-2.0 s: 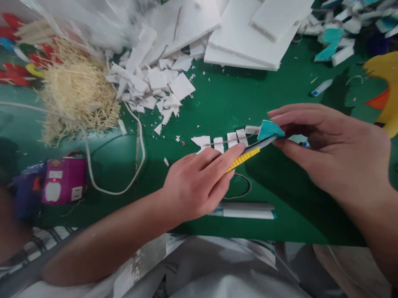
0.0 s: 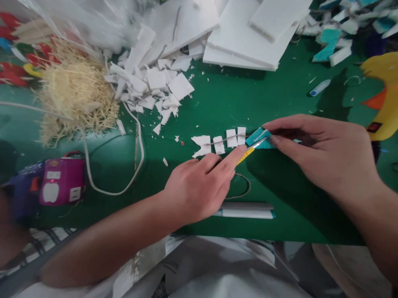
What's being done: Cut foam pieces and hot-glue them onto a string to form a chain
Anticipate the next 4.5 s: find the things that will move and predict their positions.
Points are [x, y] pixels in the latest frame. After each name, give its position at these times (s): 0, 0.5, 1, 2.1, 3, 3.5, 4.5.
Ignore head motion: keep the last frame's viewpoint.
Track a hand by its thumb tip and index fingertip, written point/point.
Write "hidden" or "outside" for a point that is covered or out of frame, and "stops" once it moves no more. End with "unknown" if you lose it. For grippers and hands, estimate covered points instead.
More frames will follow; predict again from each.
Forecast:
yellow utility knife: [245, 155] [237, 159] [240, 157] [245, 157] stops

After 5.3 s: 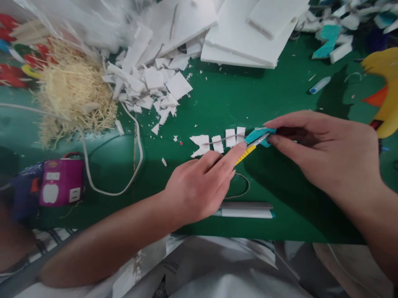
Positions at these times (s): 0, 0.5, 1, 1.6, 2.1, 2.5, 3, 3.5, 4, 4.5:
yellow utility knife: [244, 155] [234, 160] [233, 161] [240, 161] [171, 139] [161, 173] [160, 161] stops
length of twine: [248, 186] [248, 186] [248, 186] [248, 186] [248, 186] [248, 186] [248, 186] [248, 191] [244, 201] [238, 181]
left hand: [228, 172]/[241, 148] [225, 168]/[241, 148] [225, 168]/[245, 152] [224, 171]/[241, 155] [168, 145]/[175, 131] [155, 170]/[165, 170] [226, 173]/[224, 185] [228, 181]/[235, 187] [246, 188]/[245, 179] [248, 169]/[253, 135]
right hand: [270, 136]/[262, 129] [271, 135]/[261, 131] [273, 135]/[262, 131] [274, 132]/[265, 127] [276, 132]/[270, 126] [277, 132]/[271, 126] [274, 133]/[269, 127] [271, 135]/[264, 130] [281, 148]/[275, 142] [252, 178]/[248, 152]

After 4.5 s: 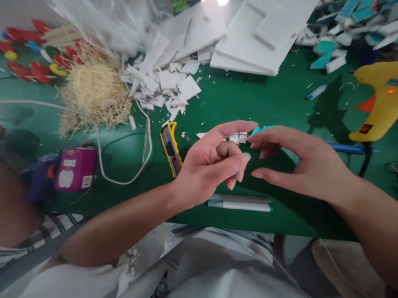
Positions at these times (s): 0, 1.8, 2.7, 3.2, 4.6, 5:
length of twine: [240, 168] [186, 118] [236, 165] [255, 169] [226, 161] [228, 161]
right hand: [252, 169]/[249, 145] [269, 150]/[274, 150] [264, 171]/[238, 156] [263, 167]/[234, 157] [274, 163]/[256, 151] [271, 165]/[252, 151]

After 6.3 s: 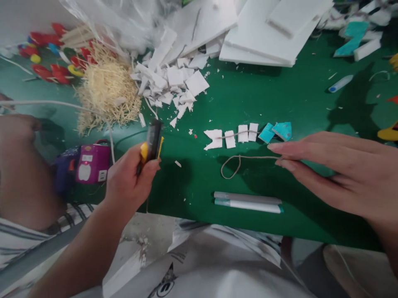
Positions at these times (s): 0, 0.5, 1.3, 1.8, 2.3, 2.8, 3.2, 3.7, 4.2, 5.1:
yellow utility knife: [150, 149] [172, 138] [155, 165] stops
white and teal foam chain: [248, 132] [248, 132] [248, 132] [244, 134] [243, 134] [243, 134] [243, 135] [241, 125] stops
length of twine: [239, 159] [240, 159] [240, 158] [241, 158] [240, 157] [249, 165] [246, 160] [241, 161] stops
left hand: [152, 159]/[153, 152] [164, 152]/[173, 124] [212, 149]/[217, 141] [211, 147]/[217, 142] [212, 143]/[220, 117] [253, 169]/[251, 166] [219, 143]/[215, 130] [197, 126]/[195, 126] [198, 123]/[207, 113] [199, 124]/[208, 131]
right hand: [285, 158]/[269, 153] [286, 160]/[267, 156] [286, 168]/[261, 167] [286, 166]/[261, 164] [286, 167]/[261, 165] [287, 170]/[259, 165] [291, 167]/[264, 157] [291, 162]/[267, 157] [287, 161]/[262, 157] [285, 160]/[261, 157]

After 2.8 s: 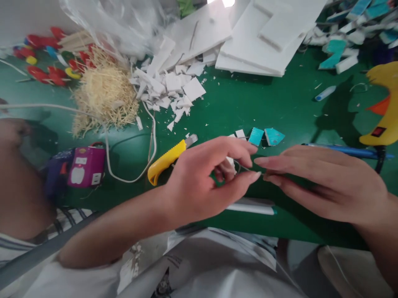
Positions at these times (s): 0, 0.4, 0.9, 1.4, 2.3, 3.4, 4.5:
length of twine: [243, 168] [239, 163] [235, 164] [235, 162] [234, 162] [252, 169] [264, 162]
left hand: [245, 171]/[244, 169] [215, 147]/[211, 134] [194, 131]/[192, 130] [195, 128]/[203, 118] [195, 128]/[204, 135] [263, 180]/[272, 140] [268, 166]/[259, 171]
right hand: [278, 173]/[251, 168] [281, 170]/[256, 161] [281, 165]/[259, 160] [278, 165]/[254, 160] [275, 164]/[254, 161] [278, 166]/[255, 159] [275, 159]/[260, 158]

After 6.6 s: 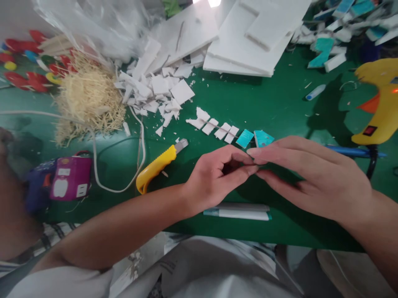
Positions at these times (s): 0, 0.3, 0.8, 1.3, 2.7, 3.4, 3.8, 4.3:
length of twine: [255, 165] [257, 166] [261, 169] [258, 165] [256, 163] [254, 158] [254, 154] hidden
left hand: [259, 169]/[248, 174] [270, 171]/[249, 176] [261, 173]/[254, 176] [263, 169]/[250, 175] [259, 166]/[251, 169] [251, 160]/[248, 165] [249, 156]/[246, 161] [246, 148]/[248, 153]
right hand: [263, 165]/[245, 161] [269, 165]/[252, 160] [270, 162]/[252, 158] [265, 162]/[250, 163] [266, 161]/[250, 161] [263, 147]/[270, 127] [268, 145]/[260, 133] [265, 149]/[253, 139]

